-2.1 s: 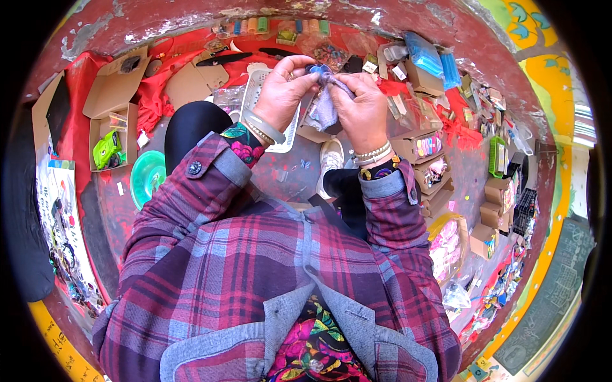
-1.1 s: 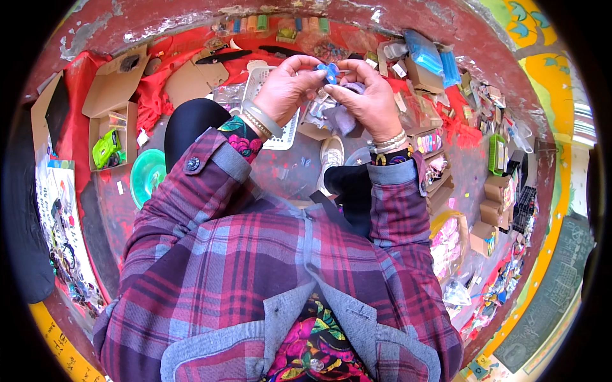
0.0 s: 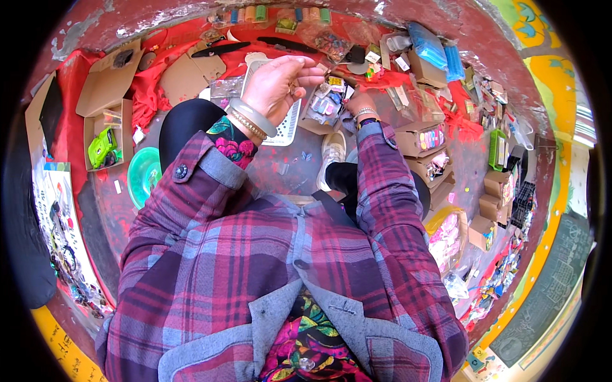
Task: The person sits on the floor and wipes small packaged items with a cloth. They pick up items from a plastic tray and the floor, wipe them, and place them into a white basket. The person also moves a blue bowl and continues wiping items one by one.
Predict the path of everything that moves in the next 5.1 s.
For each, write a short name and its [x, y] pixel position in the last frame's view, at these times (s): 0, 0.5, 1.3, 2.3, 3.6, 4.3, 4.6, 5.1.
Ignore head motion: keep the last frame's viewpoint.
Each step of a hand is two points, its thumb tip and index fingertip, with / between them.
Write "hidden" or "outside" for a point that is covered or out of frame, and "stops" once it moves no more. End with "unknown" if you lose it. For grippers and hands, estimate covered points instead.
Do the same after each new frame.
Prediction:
lavender cloth: [350, 122] [333, 121] [338, 117] [345, 118] [336, 108] [329, 125] [343, 117] [347, 116]
gold hair clip: [291, 92] [289, 89] [293, 78] [332, 71] [326, 71] [317, 78] [214, 74] [197, 204]
left hand: [298, 59]/[312, 61] [297, 60]/[314, 64] [262, 43]/[310, 48] [323, 71]/[332, 72] [324, 72]/[321, 75] [311, 80]/[313, 78] [207, 79]/[220, 70] [197, 206]/[197, 203]
right hand: [349, 101]/[359, 86] [330, 106]/[335, 103] [316, 80]/[312, 68] [342, 79]/[339, 67] [337, 66]/[327, 72] [335, 78]/[322, 92] [369, 67]/[353, 82] [363, 69]/[353, 79]

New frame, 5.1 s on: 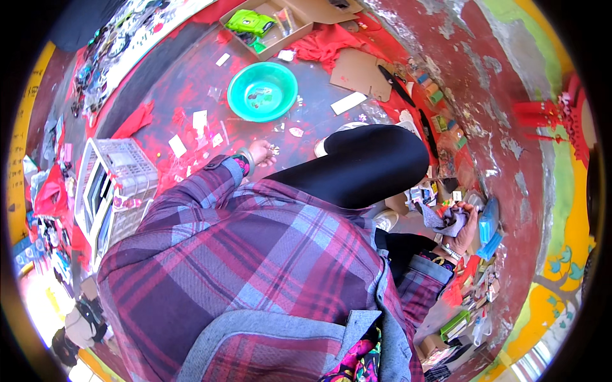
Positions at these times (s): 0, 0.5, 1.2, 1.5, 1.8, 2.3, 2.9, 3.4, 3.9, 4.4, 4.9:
lavender cloth: [444, 221] [442, 218] [439, 221] [439, 219] [439, 222] [461, 219] [421, 222] [409, 203] [443, 143] [439, 149] [436, 150]
gold hair clip: [274, 150] [249, 151] hidden hidden hidden hidden hidden hidden hidden hidden hidden
left hand: [273, 152]/[275, 150] [247, 154]/[248, 150] [207, 143]/[208, 144] [228, 139]/[229, 140] [244, 135]/[245, 139] [371, 103]/[378, 102] [443, 201]/[446, 206] [432, 182]/[430, 196] [470, 118]/[470, 138] [464, 126]/[464, 144] [460, 127]/[460, 145]
right hand: [476, 209]/[467, 208] [471, 204]/[464, 205] [471, 206]/[462, 206] [471, 207]/[462, 207] [471, 208]/[462, 208] [479, 223]/[482, 209] [438, 224]/[450, 209] [404, 302]/[404, 298] [354, 264]/[348, 262] [353, 256]/[351, 253] [342, 278]/[339, 278]

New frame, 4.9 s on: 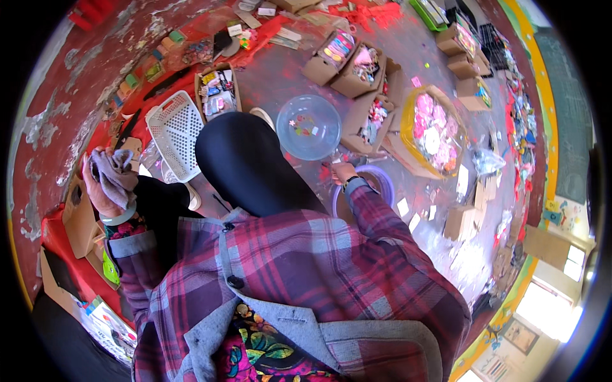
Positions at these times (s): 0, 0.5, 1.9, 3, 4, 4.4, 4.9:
lavender cloth: [115, 175] [118, 163] [117, 169] [122, 176] [155, 196] [132, 198] [165, 141]
clear plastic bowl: [308, 127] [308, 127] [308, 127] [310, 118] [74, 141] [54, 222] [133, 332]
small white star clip: hidden hidden hidden [310, 131] [125, 154] [83, 228] [150, 325]
left hand: [86, 162]/[99, 149] [91, 149]/[103, 139] [93, 155]/[106, 145] [92, 159]/[108, 156] [114, 173]/[124, 155] [94, 228]/[89, 214] [156, 328]/[154, 326]
right hand: [332, 167]/[333, 169] [326, 190]/[327, 183] [329, 191]/[330, 185] [318, 145]/[317, 146] [142, 135]/[148, 96] [138, 198]/[125, 190] [170, 140]/[162, 134]

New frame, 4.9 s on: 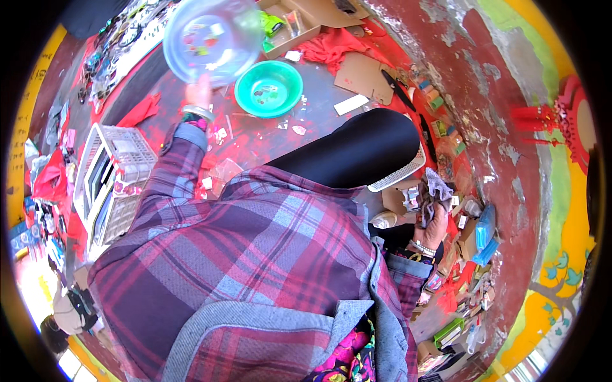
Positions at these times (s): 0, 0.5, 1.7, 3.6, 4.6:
lavender cloth: [433, 194] [424, 189] [419, 203] [418, 210] [415, 206]
clear plastic bowl: [213, 40] [133, 62] [266, 92] [219, 129] hidden
green plastic bowl: [269, 89] [269, 89] [266, 92] [219, 129] hidden
blue plastic bowl: hidden hidden hidden [275, 89] [223, 130]
left hand: [205, 76]/[206, 71] [135, 97]/[111, 99] [249, 107]/[243, 112] [252, 103]/[250, 103] [216, 148]/[215, 149]
right hand: [436, 203]/[438, 191] [431, 193]/[432, 182] [423, 207]/[423, 196] [419, 203]/[415, 201] [417, 206]/[416, 199]

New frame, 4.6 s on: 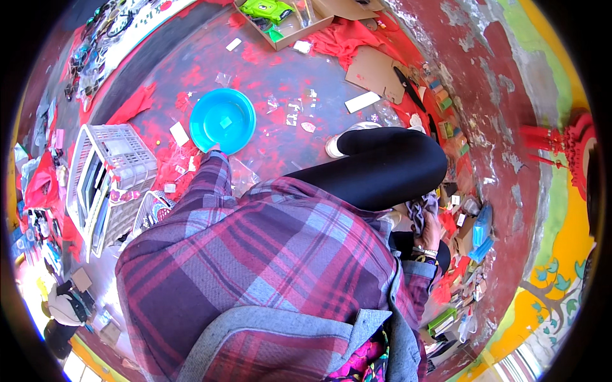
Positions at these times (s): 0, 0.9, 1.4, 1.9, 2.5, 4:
lavender cloth: [423, 210] [425, 211] [427, 238] [428, 256] [448, 251] [448, 194]
blue plastic bowl: [223, 121] [286, 81] [297, 85] [305, 83] [434, 219] hidden
cardboard box of red and pink hair clips: hidden hidden hidden hidden [420, 333] [378, 298]
left hand: [215, 141]/[215, 141] [268, 98]/[264, 99] [281, 92]/[277, 95] [295, 74]/[286, 74] [455, 256]/[464, 236] [476, 173]/[467, 190]
right hand: [425, 211]/[423, 203] [426, 215]/[425, 208] [440, 247]/[436, 234] [446, 260]/[441, 245] [441, 261]/[450, 243] [360, 289]/[359, 288]

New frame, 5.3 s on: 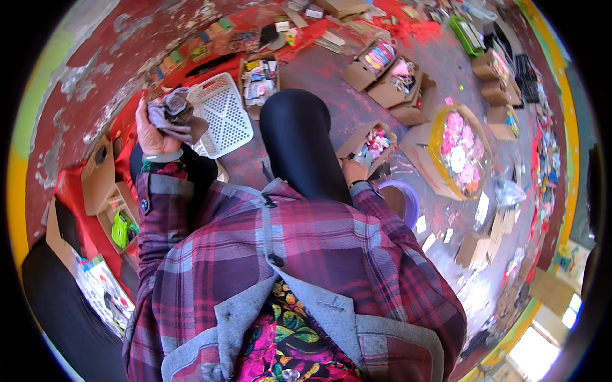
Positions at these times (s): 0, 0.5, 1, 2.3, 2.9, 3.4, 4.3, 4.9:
lavender cloth: [177, 116] [173, 127] [181, 151] [182, 161] [185, 145] [207, 127] [421, 222] [383, 214]
cardboard box of packaged items: [260, 83] [260, 83] [263, 87] [341, 45] [334, 43] stops
left hand: [145, 100]/[161, 102] [137, 117]/[146, 112] [143, 126]/[154, 120] [157, 112]/[168, 108] [150, 116]/[164, 106] [171, 114]/[193, 94] [214, 120]/[239, 114] [211, 119]/[233, 115]
right hand: [346, 168]/[346, 168] [339, 88]/[341, 84] [276, 95]/[282, 93] [350, 55]/[351, 61] [307, 73]/[305, 69] [190, 151]/[175, 110] [433, 213]/[435, 207] [452, 193]/[451, 190]

